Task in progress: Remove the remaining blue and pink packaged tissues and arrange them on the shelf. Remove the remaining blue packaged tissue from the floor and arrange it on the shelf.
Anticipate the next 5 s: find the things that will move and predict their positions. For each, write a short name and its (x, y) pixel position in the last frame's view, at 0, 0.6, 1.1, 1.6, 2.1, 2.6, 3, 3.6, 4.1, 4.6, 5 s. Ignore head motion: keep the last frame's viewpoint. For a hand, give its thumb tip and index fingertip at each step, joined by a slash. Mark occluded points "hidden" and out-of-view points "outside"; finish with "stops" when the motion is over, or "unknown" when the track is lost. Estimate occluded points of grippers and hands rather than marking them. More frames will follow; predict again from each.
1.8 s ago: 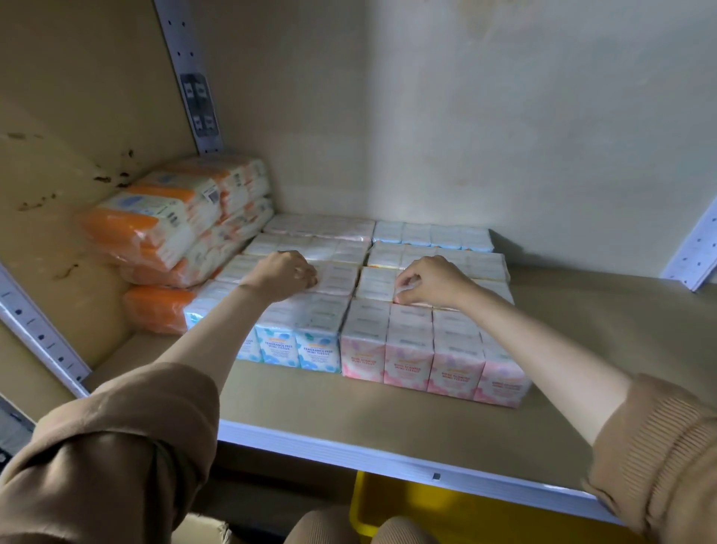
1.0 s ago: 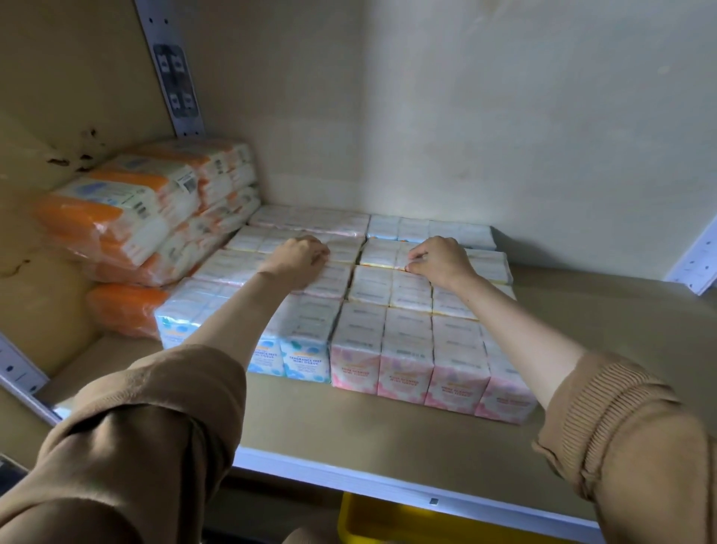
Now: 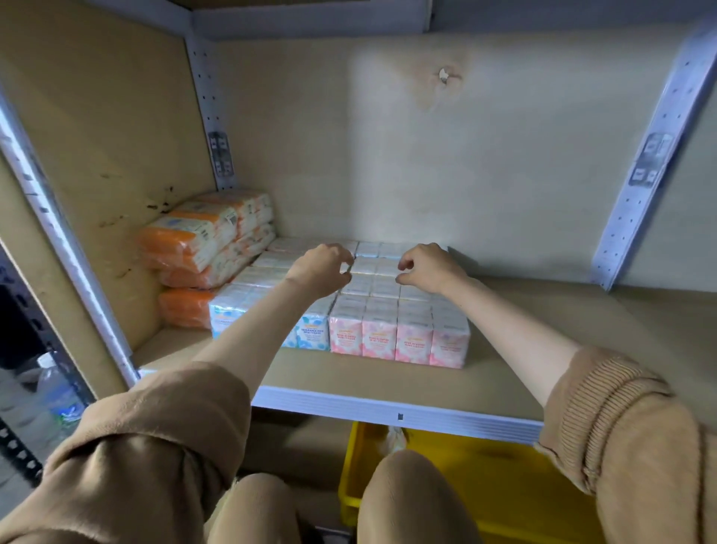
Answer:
small blue tissue packet: hidden outside outside outside outside outside outside (484, 456) (504, 366) (498, 372) (492, 362)
small blue tissue packet: hidden outside outside outside outside outside outside (557, 485) (549, 372) (540, 376) (528, 364)
left hand: (348, 270)/(351, 257) (406, 321)/(411, 305) (452, 521)/(447, 515) outside outside outside outside (479, 467)/(469, 457) (512, 371)/(500, 378) (512, 382)/(509, 360) (505, 371)/(503, 351)
right hand: (399, 275)/(400, 264) (432, 316)/(431, 300) (466, 511)/(467, 497) outside outside outside outside (575, 497)/(579, 488) (563, 376)/(578, 389) (544, 388)/(543, 363) (534, 373)/(532, 351)

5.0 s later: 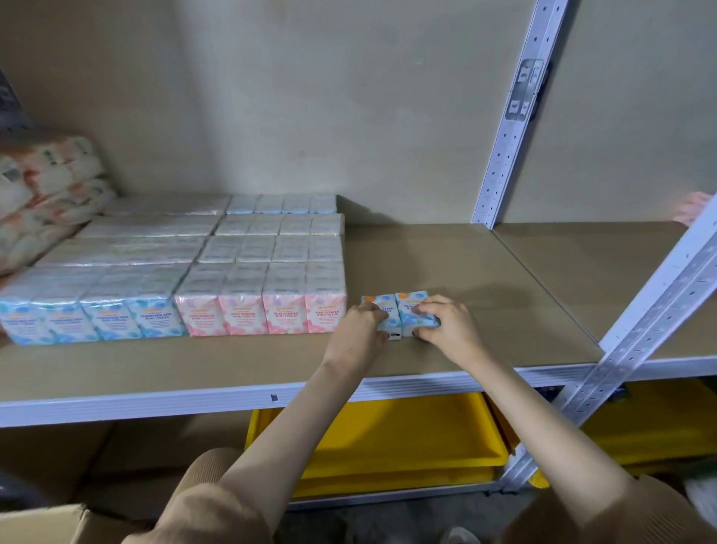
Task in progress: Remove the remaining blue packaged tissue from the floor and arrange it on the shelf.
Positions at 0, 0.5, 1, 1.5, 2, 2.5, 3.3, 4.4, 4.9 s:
small blue tissue packet: outside outside outside outside outside outside (358, 521) (388, 357) (388, 357)
small blue tissue packet: outside outside outside outside outside outside (391, 526) (447, 363) (433, 353)
left hand: (385, 327)/(385, 305) (389, 330)/(389, 306) (371, 482)/(364, 465) outside outside outside (348, 529)/(341, 524) (377, 357)/(369, 354) (379, 351)/(362, 337)
right hand: (414, 324)/(413, 301) (416, 323)/(419, 303) (393, 482)/(393, 462) outside outside outside (391, 543)/(396, 541) (452, 372)/(457, 372) (439, 350)/(445, 346)

